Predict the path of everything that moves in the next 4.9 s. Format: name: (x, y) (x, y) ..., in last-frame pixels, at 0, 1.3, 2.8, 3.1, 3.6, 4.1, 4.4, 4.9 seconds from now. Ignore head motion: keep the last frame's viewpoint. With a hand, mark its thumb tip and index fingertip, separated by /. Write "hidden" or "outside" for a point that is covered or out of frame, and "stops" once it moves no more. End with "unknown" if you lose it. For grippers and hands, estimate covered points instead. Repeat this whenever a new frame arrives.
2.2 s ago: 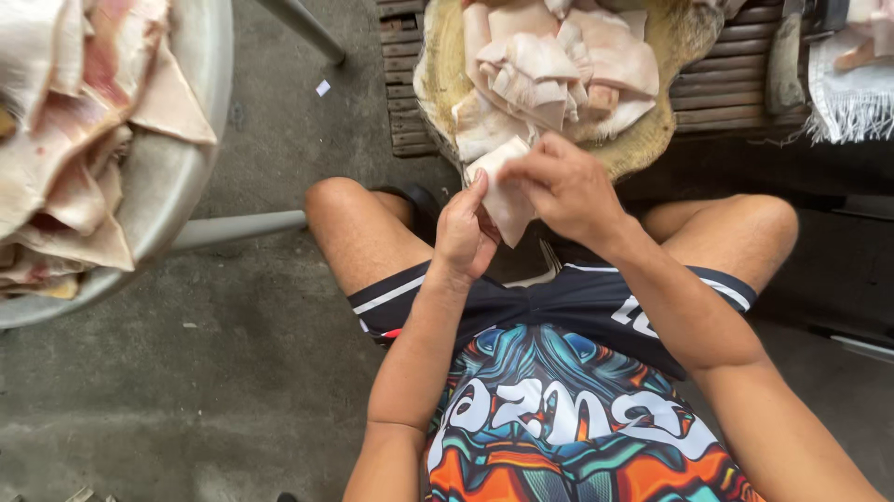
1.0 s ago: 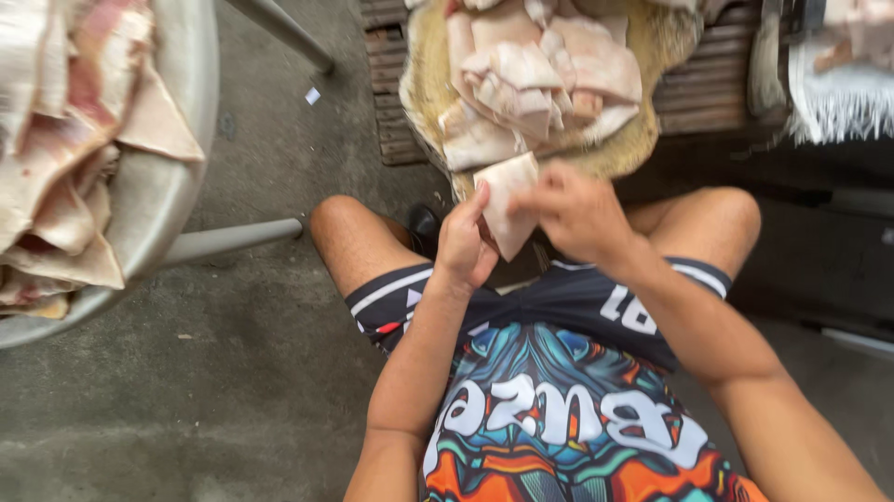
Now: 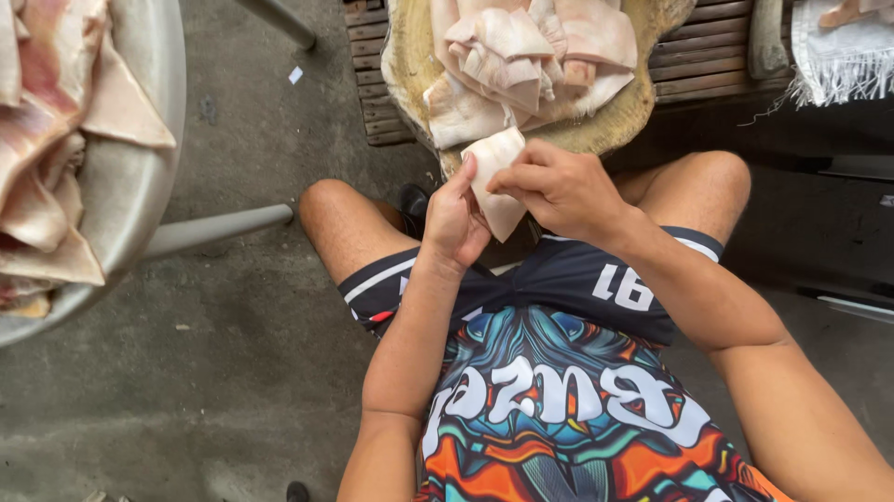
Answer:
small square piece of pale pork skin: (496, 179) (488, 182) (474, 156) (481, 155) (483, 156) (477, 155) (481, 151) (488, 144)
left hand: (466, 154)/(504, 149) (467, 155)/(498, 146) (467, 145)/(453, 142) stops
right hand: (514, 203)/(492, 197) (516, 206)/(501, 200) (486, 175)/(475, 174) (487, 166)/(475, 165) (504, 168)/(487, 169) (489, 172)/(478, 171) (482, 167)/(471, 161) (489, 176)/(482, 172)

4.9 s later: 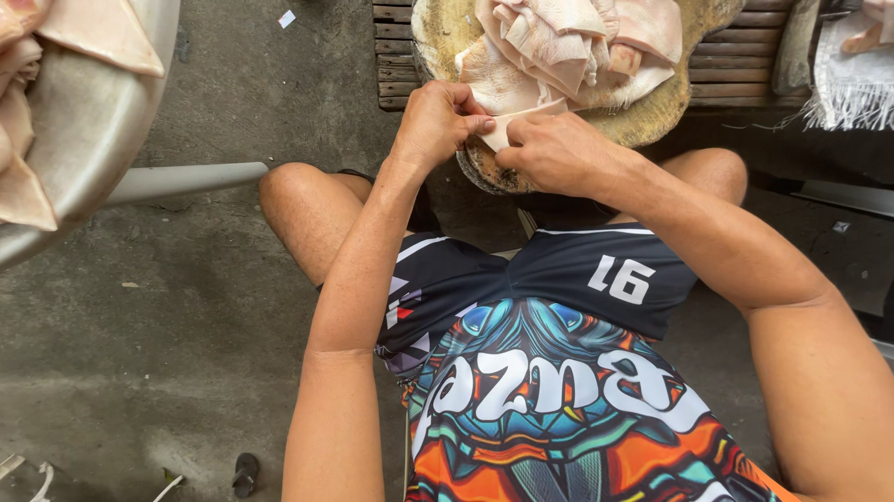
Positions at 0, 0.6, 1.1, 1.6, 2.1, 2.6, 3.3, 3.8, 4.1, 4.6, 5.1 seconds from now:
small square piece of pale pork skin: (514, 127) (518, 130) (528, 135) (540, 134) (540, 134) (540, 134) (530, 144) (511, 160) (523, 151) (533, 161) (529, 162)
small metal razor blade: hidden hidden (539, 184) (551, 224) (547, 251) (575, 179) (576, 165) (529, 180) (538, 147) hidden hidden
left hand: (490, 124)/(479, 121) (492, 123)/(479, 120) (490, 125)/(478, 121) (551, 237)/(514, 155) (539, 245)/(517, 167) (508, 188)/(504, 171) (536, 141)/(530, 125) (506, 139)/(524, 138) (482, 118)/(535, 127) (446, 105)/(555, 136) (441, 108)/(551, 133)
right hand: (510, 161)/(503, 156) (525, 172)/(522, 169) (554, 189)/(541, 181) (563, 221)/(552, 215) (557, 251)/(548, 247) (585, 184)/(578, 163) (583, 169)/(583, 162) (542, 175)/(543, 165) (546, 149)/(549, 138) (539, 154)/(539, 144) (521, 169)/(518, 160)

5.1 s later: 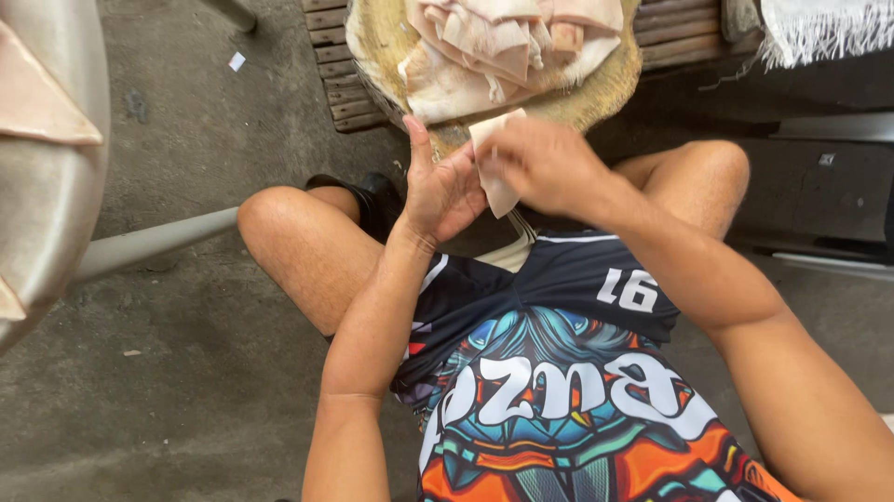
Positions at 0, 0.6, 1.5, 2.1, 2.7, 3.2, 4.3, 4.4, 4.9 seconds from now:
small square piece of pale pork skin: (497, 159) (497, 152) (490, 157) (486, 162) (492, 163) (493, 165) (481, 193) (484, 192) (507, 199)
small metal razor blade: hidden (497, 143) (508, 146) hidden hidden hidden (529, 169) (511, 180) (520, 183)
left hand: (401, 123)/(514, 127) (389, 118)/(510, 118) (472, 141)/(495, 125) (462, 136)/(494, 127) (460, 137)/(501, 131) (459, 135)/(499, 121) (429, 142)/(463, 122) (447, 148)/(469, 122) (474, 154)/(498, 123)
right hand: (491, 168)/(487, 159) (506, 162)/(504, 150) (516, 153)/(516, 144) (502, 174)/(495, 165) (501, 185)/(498, 174) (503, 179)/(503, 168) (539, 175)/(534, 167) (522, 185)/(518, 175) (525, 194)/(523, 183)

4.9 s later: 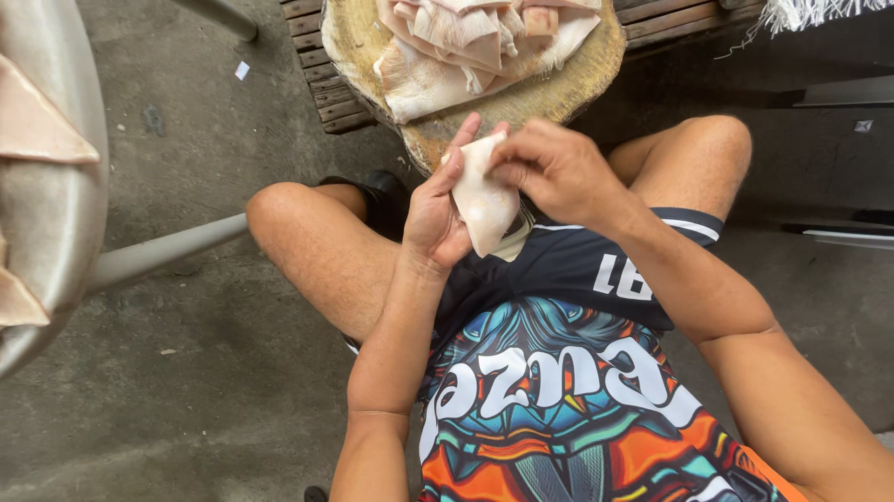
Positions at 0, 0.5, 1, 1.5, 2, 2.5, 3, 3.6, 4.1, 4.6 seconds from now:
small metal razor blade: (499, 176) (506, 179) (515, 183) hidden hidden hidden hidden hidden (523, 178) hidden
left hand: (451, 150)/(477, 115) (474, 187)/(494, 168) (474, 182)/(487, 162) (474, 183)/(483, 163) (478, 182)/(488, 161) (479, 182)/(489, 158) (480, 178)/(494, 157) (477, 181)/(494, 160) stops
right hand: (502, 187)/(499, 176) (561, 182)/(557, 178) (527, 185)/(524, 175) (515, 199)/(513, 189) (517, 202)/(513, 193) (516, 218)/(513, 206) (519, 212)/(516, 202) (523, 221)/(518, 212) (532, 193)/(528, 184) (521, 229)/(516, 219)

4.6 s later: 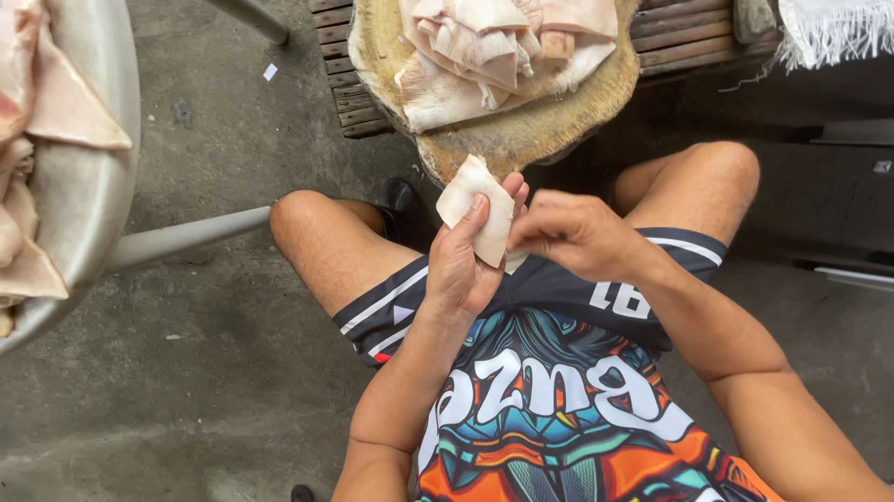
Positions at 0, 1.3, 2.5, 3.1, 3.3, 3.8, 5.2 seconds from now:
left hand: (478, 198)/(492, 175) (486, 204)/(516, 180) (482, 197)/(504, 175) (475, 198)/(498, 175) (475, 197)/(496, 175) (471, 180)/(500, 156) (458, 183)/(511, 153)
right hand: (518, 242)/(514, 232) (543, 240)/(534, 234) (524, 228)/(523, 222) (513, 245)/(511, 235) (507, 253)/(505, 243) (525, 242)/(523, 230) (525, 227)/(526, 217)

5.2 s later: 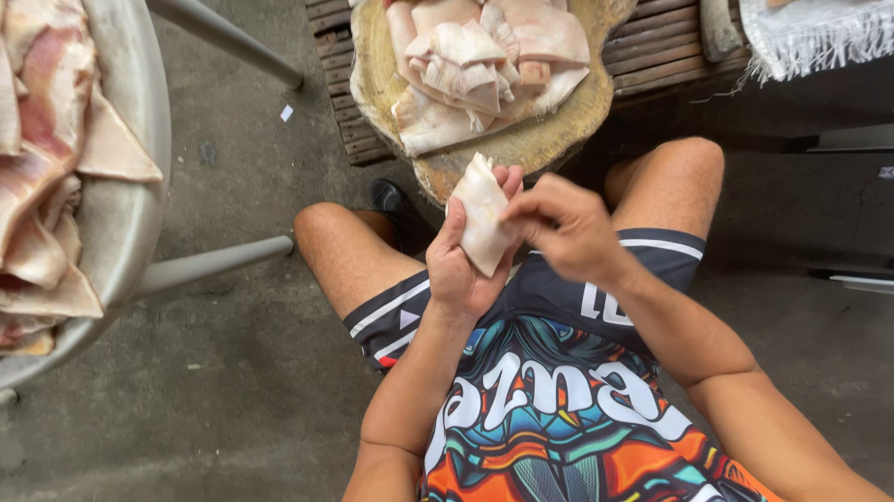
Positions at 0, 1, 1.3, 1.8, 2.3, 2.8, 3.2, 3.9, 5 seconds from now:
small square piece of pale pork skin: (482, 213) (477, 204) (480, 212) (458, 209) (462, 213) (470, 214) (464, 209) (461, 75) outside
small metal razor blade: hidden (491, 177) (489, 184) (485, 196) (489, 195) (493, 194) (509, 197) (532, 202) (556, 181)
bunch of small cut pork skin pieces: (458, 63) (458, 63) (458, 63) (458, 63) (458, 63) (458, 63) (458, 63) (458, 63) (455, 27)
left hand: (448, 195)/(496, 167) (447, 190)/(481, 167) (458, 204)/(490, 183) (446, 192)/(465, 188) (454, 190)/(472, 187) (463, 188)/(486, 189) (455, 187)/(477, 187) (487, 72)/(471, 64) outside
right hand: (510, 233)/(509, 223) (500, 192)/(494, 179) (518, 192)/(512, 182) (498, 198)/(492, 186) (494, 204)/(490, 196) (498, 208)/(493, 202) (492, 224)/(487, 219) (542, 200)/(538, 194) (564, 177)/(559, 178)

